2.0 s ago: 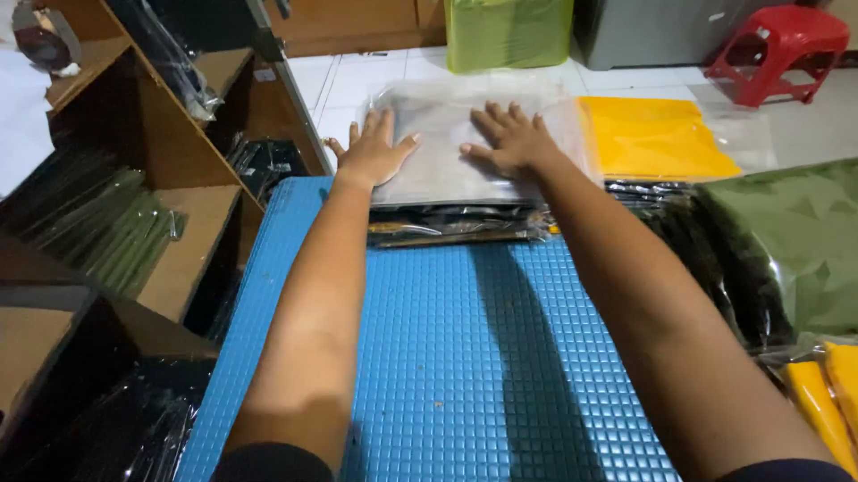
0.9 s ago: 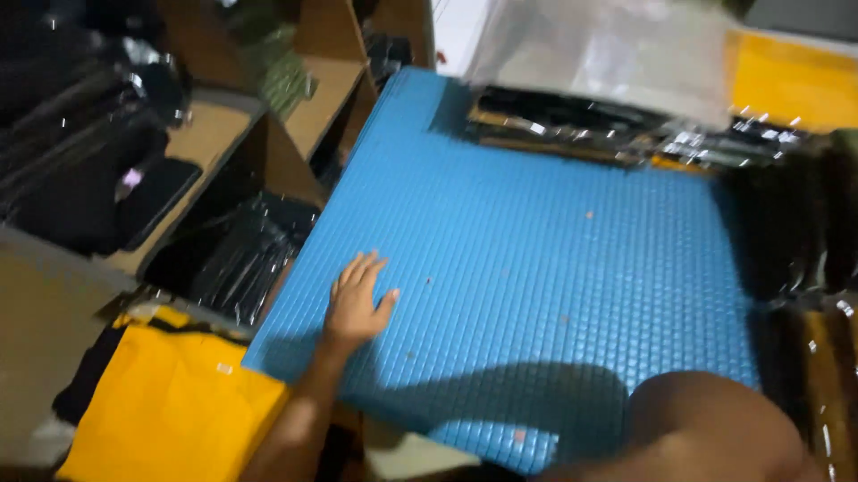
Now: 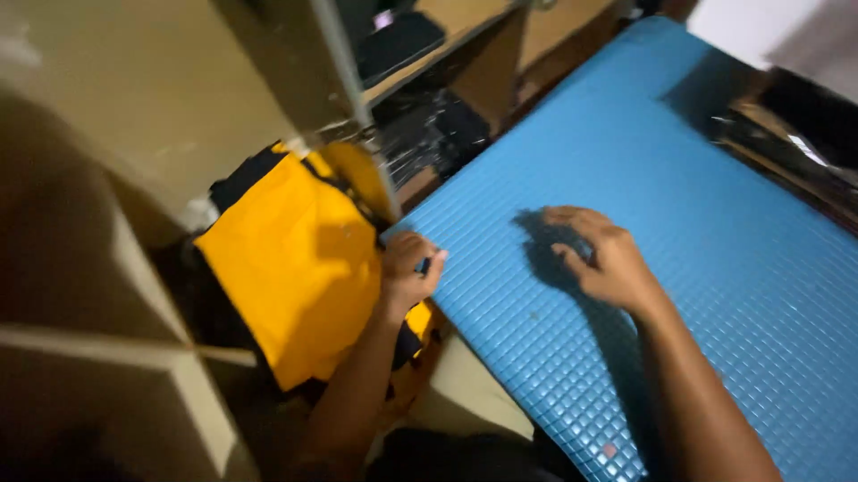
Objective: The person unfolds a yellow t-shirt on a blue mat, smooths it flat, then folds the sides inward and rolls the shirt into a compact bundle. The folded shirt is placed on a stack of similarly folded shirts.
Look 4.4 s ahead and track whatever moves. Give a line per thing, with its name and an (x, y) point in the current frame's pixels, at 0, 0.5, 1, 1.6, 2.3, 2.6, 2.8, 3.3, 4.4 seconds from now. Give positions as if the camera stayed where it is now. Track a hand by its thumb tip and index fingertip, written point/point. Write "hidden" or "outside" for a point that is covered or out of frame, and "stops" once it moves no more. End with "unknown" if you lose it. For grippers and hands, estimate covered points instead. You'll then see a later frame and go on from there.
yellow t-shirt: (295, 268) (295, 268) (290, 263) (561, 353) (616, 401) (670, 401) (686, 417) outside (732, 352)
left hand: (445, 254)/(436, 263) (377, 264)/(356, 241) (321, 250)/(320, 265) (597, 374)/(601, 321) (604, 399)/(622, 398) (645, 410)/(662, 407) (613, 438)/(609, 431) outside (695, 359)/(749, 373)
right hand: (553, 248)/(543, 224) (568, 219)/(564, 229) (552, 247)/(557, 236) (514, 411)/(516, 325) (671, 451)/(653, 418) (771, 450)/(731, 418) (804, 463)/(784, 432) outside (854, 441)/(831, 427)

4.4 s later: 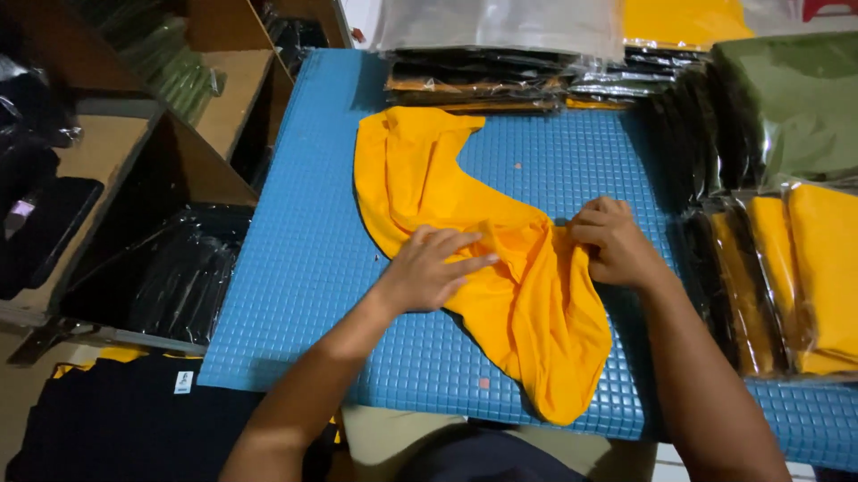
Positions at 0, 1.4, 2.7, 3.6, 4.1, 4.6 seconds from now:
yellow t-shirt: (496, 248) (475, 286) (484, 272) (415, 281) (414, 274) (493, 279)
left hand: (463, 277)/(494, 259) (326, 259)/(313, 233) (496, 342)/(487, 286) (382, 195)/(392, 198) (391, 234)/(366, 205) (435, 220)/(442, 196)
right hand: (587, 246)/(571, 249) (559, 219)/(557, 206) (532, 196)/(525, 164) (487, 284)/(517, 268) (495, 196)/(499, 176) (665, 215)/(671, 217)

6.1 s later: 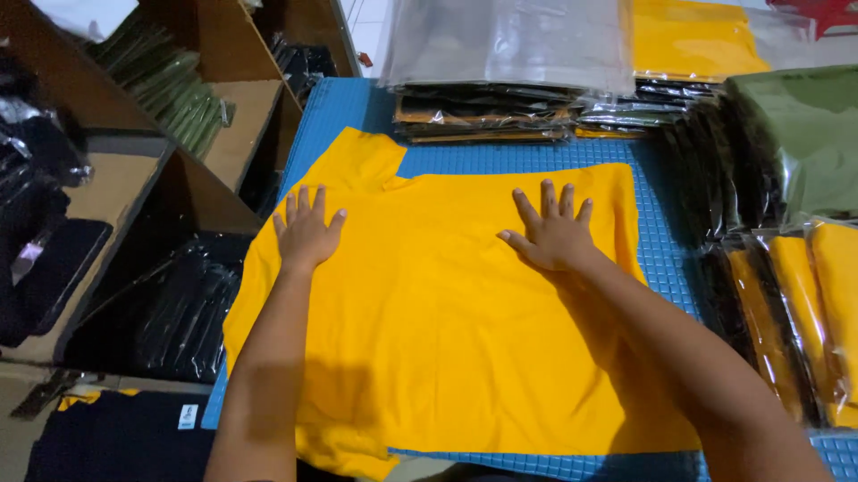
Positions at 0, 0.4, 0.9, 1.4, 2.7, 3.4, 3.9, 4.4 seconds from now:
yellow t-shirt: (449, 308) (439, 278) (458, 280) (466, 285) (456, 290) (459, 287) (462, 286) (461, 275)
left hand: (343, 209)/(322, 189) (347, 175)/(331, 159) (435, 283)/(413, 244) (438, 287)/(414, 247) (433, 291)/(414, 249) (378, 231)/(369, 214) (373, 137)/(369, 134) (362, 104)/(355, 105)
right hand: (501, 230)/(517, 191) (507, 197)/(523, 166) (629, 263)/(645, 255) (615, 286)/(639, 260) (561, 222)/(574, 189) (541, 236)/(565, 194) stops

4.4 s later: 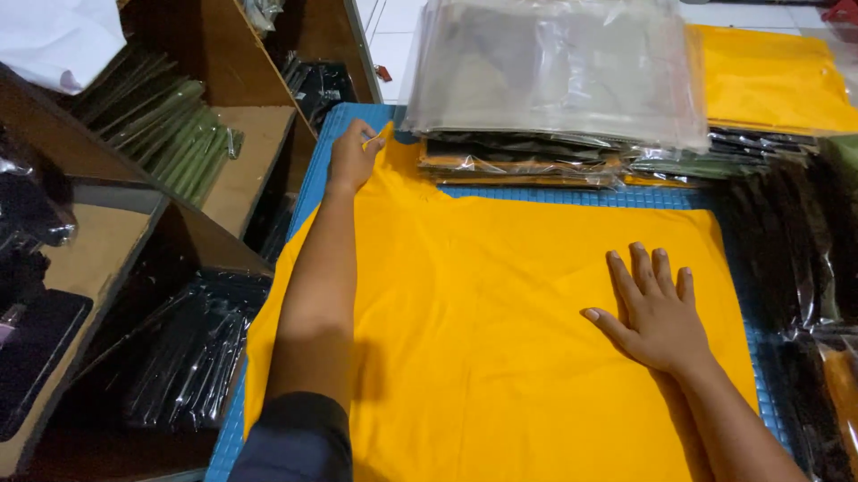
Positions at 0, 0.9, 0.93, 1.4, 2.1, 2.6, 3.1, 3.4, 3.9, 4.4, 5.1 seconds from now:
yellow t-shirt: (489, 341) (492, 342) (492, 342) (480, 336) (482, 349) (486, 359) (484, 357) (486, 357) (485, 353) (479, 361) (482, 340)
left hand: (382, 138)/(374, 139) (410, 228)/(375, 197) (408, 228)/(373, 196) (399, 210)/(365, 187) (312, 400)/(289, 399) (270, 454)/(269, 465) (257, 466)/(262, 416) outside outside (346, 364)/(321, 318) (410, 285)/(396, 244)
right hand: (590, 311)/(609, 253) (589, 309)/(609, 251) (589, 308)/(609, 251) (577, 289)/(603, 238) (547, 344)/(565, 285) (552, 347)/(563, 286) (552, 345)/(563, 285) (551, 345)/(566, 287) (550, 345)/(565, 287) (546, 354)/(563, 290) (558, 289)/(584, 231)

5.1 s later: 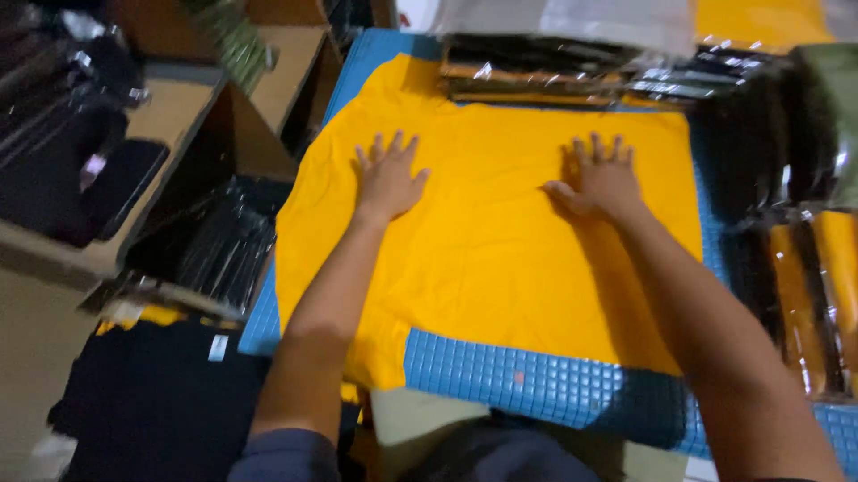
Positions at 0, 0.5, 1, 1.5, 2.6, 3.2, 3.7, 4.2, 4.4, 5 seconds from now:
left hand: (425, 172)/(415, 140) (447, 155)/(428, 129) (420, 159)/(405, 139) (529, 185)/(518, 152) (534, 198)/(520, 168) (537, 196)/(522, 167) (538, 197)/(523, 167) (541, 199)/(524, 163) (541, 201)/(523, 163) (406, 186)/(383, 159)
right hand: (550, 185)/(577, 138) (632, 156)/(678, 127) (601, 181)/(637, 147) (546, 224)/(584, 180) (664, 189)/(704, 156) (662, 163)/(671, 134) (678, 138)/(686, 121) (584, 169)/(624, 137) (603, 164)/(648, 136) (607, 228)/(643, 186)

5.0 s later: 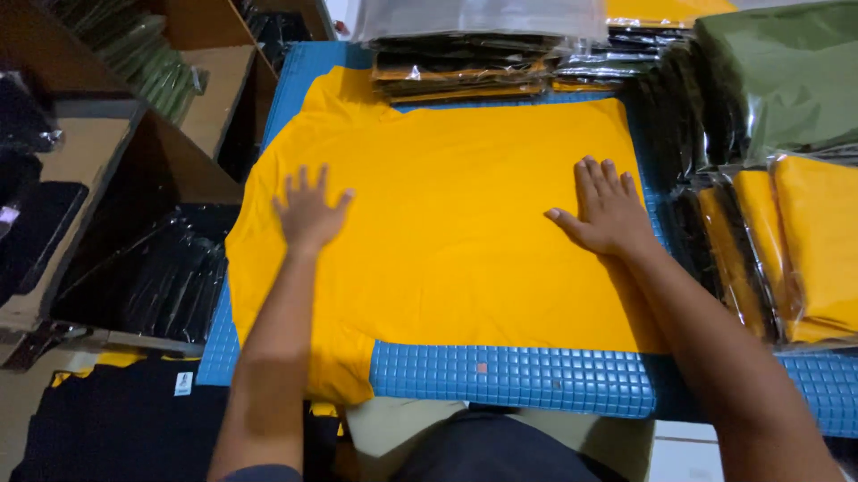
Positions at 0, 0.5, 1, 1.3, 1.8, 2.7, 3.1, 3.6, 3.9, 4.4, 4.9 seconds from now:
yellow t-shirt: (442, 228) (440, 229) (432, 238) (426, 238) (425, 232) (439, 205) (438, 185) (435, 189) (435, 189) (434, 184) (441, 191)
left hand: (349, 193)/(323, 169) (374, 286)/(354, 248) (348, 358)/(328, 349) (346, 358)/(349, 341) (287, 382)/(280, 366) (295, 189)/(272, 192) (355, 140)/(345, 126) (432, 198)/(418, 199) (436, 192)/(420, 197) (439, 198)/(434, 188) (435, 192)/(430, 178)
right hand: (548, 210)/(580, 165) (516, 298)/(535, 233) (565, 378)/(553, 304) (582, 346)/(555, 320) (614, 324)/(614, 310) (658, 251)/(641, 229) (608, 189)/(633, 159) (613, 226)/(615, 207) (625, 227)/(622, 213) (613, 223)/(617, 211) (559, 220)/(568, 186)

